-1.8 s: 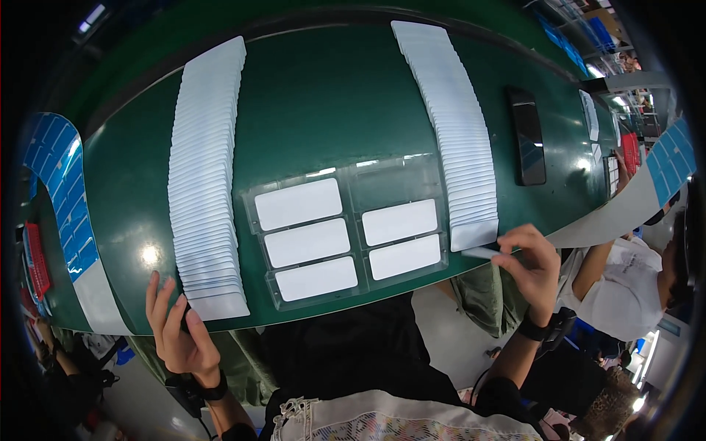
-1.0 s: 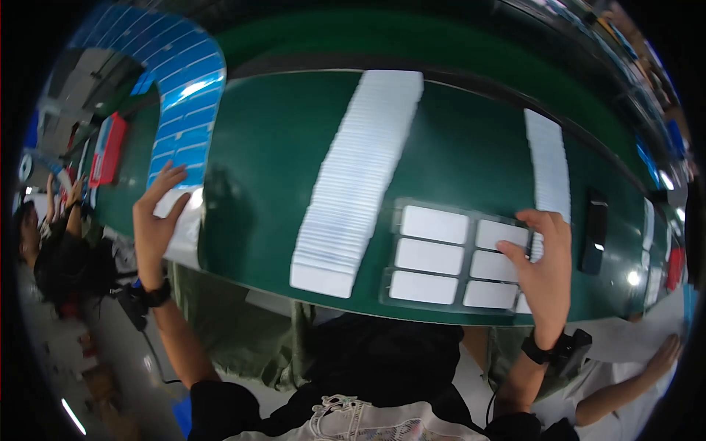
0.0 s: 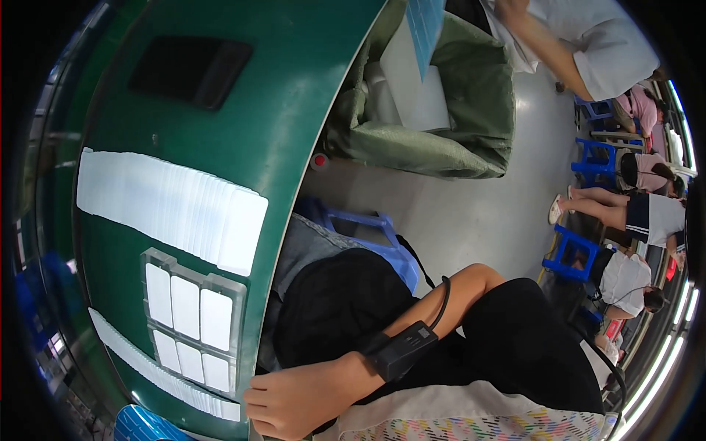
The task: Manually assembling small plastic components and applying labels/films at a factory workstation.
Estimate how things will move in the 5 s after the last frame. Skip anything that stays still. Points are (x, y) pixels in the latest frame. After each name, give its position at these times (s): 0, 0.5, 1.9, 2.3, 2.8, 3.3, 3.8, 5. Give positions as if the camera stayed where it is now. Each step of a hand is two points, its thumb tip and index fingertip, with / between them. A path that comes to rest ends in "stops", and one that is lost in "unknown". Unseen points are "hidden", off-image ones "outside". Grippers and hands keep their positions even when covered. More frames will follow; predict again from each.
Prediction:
long backing strip with blue films: (146, 426) (154, 435) outside stops
blue adhesive film sheet: hidden outside (177, 408) (184, 356) (194, 338) (194, 340) (203, 330) (195, 330)
left hand: outside outside outside (225, 398)/(193, 390) (242, 385)/(192, 371) (239, 386)/(186, 371) (240, 386)/(179, 370) unknown
right hand: (277, 424)/(274, 413) outside (172, 412)/(177, 387) (139, 301)/(174, 295) (158, 287)/(185, 274) (164, 286)/(189, 278) (211, 241)/(219, 255) (166, 282)/(137, 258)

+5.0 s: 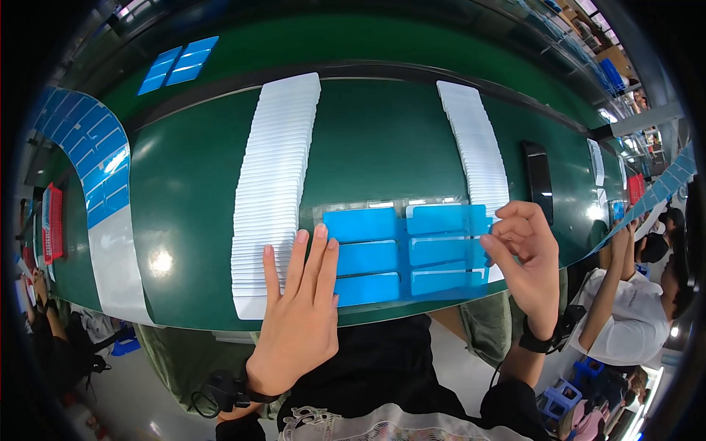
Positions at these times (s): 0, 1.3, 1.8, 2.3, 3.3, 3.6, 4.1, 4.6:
blue adhesive film sheet: (404, 252) (400, 251) (400, 249) (396, 250) (395, 252) (396, 252) (403, 252) (370, 60)
right hand: (484, 240)/(497, 216) (469, 223)/(467, 208) (481, 257)/(478, 249) (470, 287)/(471, 277) (461, 270)/(457, 250) (462, 253)/(478, 251) (482, 248)/(501, 263) outside/(441, 1)

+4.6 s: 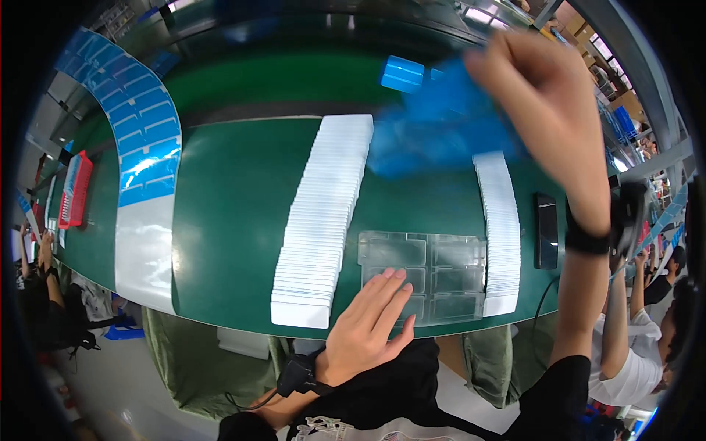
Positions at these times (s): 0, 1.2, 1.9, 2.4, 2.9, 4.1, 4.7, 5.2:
white rectangular card: hidden hidden hidden (288, 332) (329, 351) (389, 308) stops
white rectangular card: hidden hidden hidden hidden hidden hidden (388, 284) (413, 301)
white rectangular card: hidden hidden hidden hidden (499, 309) (468, 307) (461, 304) (461, 304)
white rectangular card: hidden hidden hidden hidden hidden hidden (475, 279) (455, 281)
left hand: (405, 316)/(405, 288) (290, 332)/(298, 317) (287, 340)/(299, 324) (275, 341)/(283, 317) (333, 355)/(330, 337) (373, 315)/(400, 305) (389, 287)/(389, 274) (387, 300)/(410, 291)
right hand: (476, 60)/(495, 84) (456, 332)/(460, 326) (469, 321)/(471, 315) (509, 304)/(516, 294) (499, 317)/(508, 296) (459, 318)/(477, 297) (465, 295)/(479, 276) (469, 284)/(462, 274)

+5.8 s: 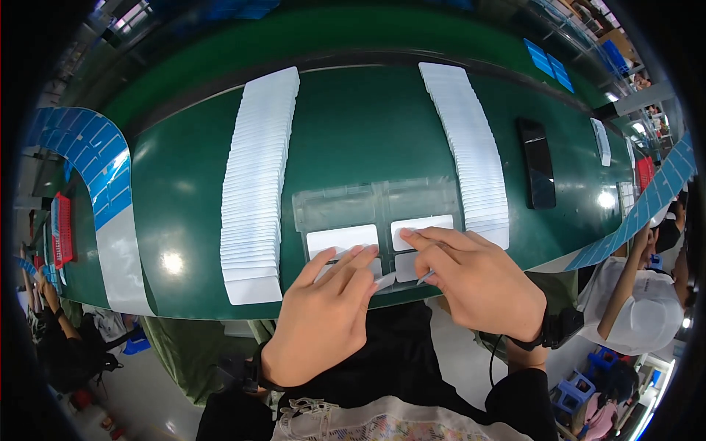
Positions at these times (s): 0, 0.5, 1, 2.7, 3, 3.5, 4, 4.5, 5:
long backing strip with blue films: (110, 185) (110, 185) (110, 185) (83, 195) (104, 171) stops
blue adhesive film sheet: hidden hidden hidden (45, 312) (152, 316) (387, 241) stops
white rectangular card: (377, 283) (345, 213) (346, 208) (340, 209) stops
white rectangular card: (428, 276) (424, 207) (419, 200) stops
left hand: (369, 289)/(369, 280) (321, 222)/(331, 209) (344, 223)/(362, 204) unknown
right hand: (440, 281)/(426, 262) (422, 206)/(415, 194) (413, 198)/(425, 179) (200, 342)/(178, 317) (181, 349)/(173, 256) (491, 193)/(423, 173) (492, 198)/(432, 184) (474, 239)/(484, 206) (465, 270)/(466, 258)

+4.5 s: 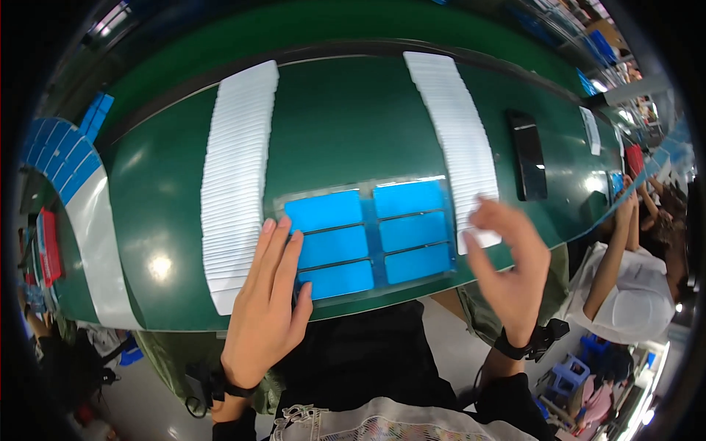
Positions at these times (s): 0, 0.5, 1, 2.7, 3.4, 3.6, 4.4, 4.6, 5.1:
white rectangular card: (418, 262) (418, 262) (418, 262) (418, 262) (430, 272) (401, 309) hidden hidden hidden
white rectangular card: (414, 230) (414, 230) (414, 230) (414, 230) (423, 235) (392, 258) hidden hidden hidden
white rectangular card: (409, 198) (409, 198) (409, 198) (409, 198) (421, 195) (394, 201) hidden hidden hidden
left hand: (305, 289)/(303, 236) (297, 291)/(298, 232) (296, 291)/(298, 230) (352, 269)/(358, 247) (384, 320)/(392, 308) (377, 328)/(383, 320) (335, 327)/(340, 314) (274, 317)/(279, 304) (289, 304)/(296, 293)
right hand: (470, 237)/(481, 204) (460, 268)/(461, 256) (462, 206)/(460, 189) (436, 248)/(436, 227) (452, 222)/(471, 233) (421, 237)/(453, 247) (481, 142)/(495, 147) (488, 219)/(493, 210) (500, 249)/(511, 236)

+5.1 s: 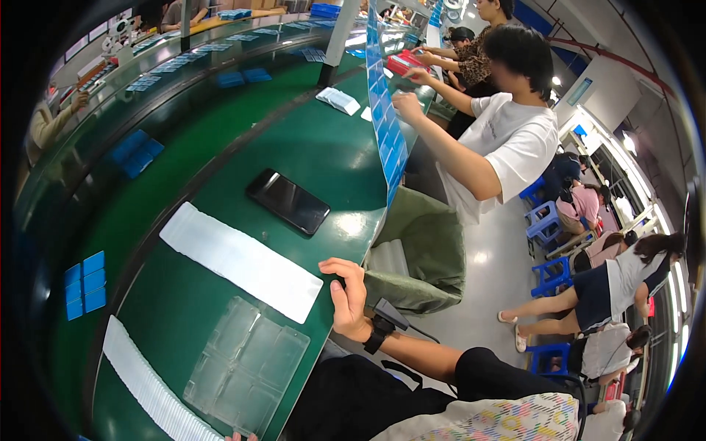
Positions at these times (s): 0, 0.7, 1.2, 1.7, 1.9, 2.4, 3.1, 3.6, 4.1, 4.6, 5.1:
left hand: outside/(248, 438) outside outside unknown
right hand: (333, 282)/(326, 268) (336, 267)/(329, 256) (326, 251)/(314, 244) (331, 243)/(319, 236) (331, 248)/(319, 242) (331, 242)/(321, 240) (329, 240)/(318, 239) (331, 241)/(319, 244) (334, 238)/(323, 243) (334, 234)/(327, 239) (337, 233)/(330, 239)

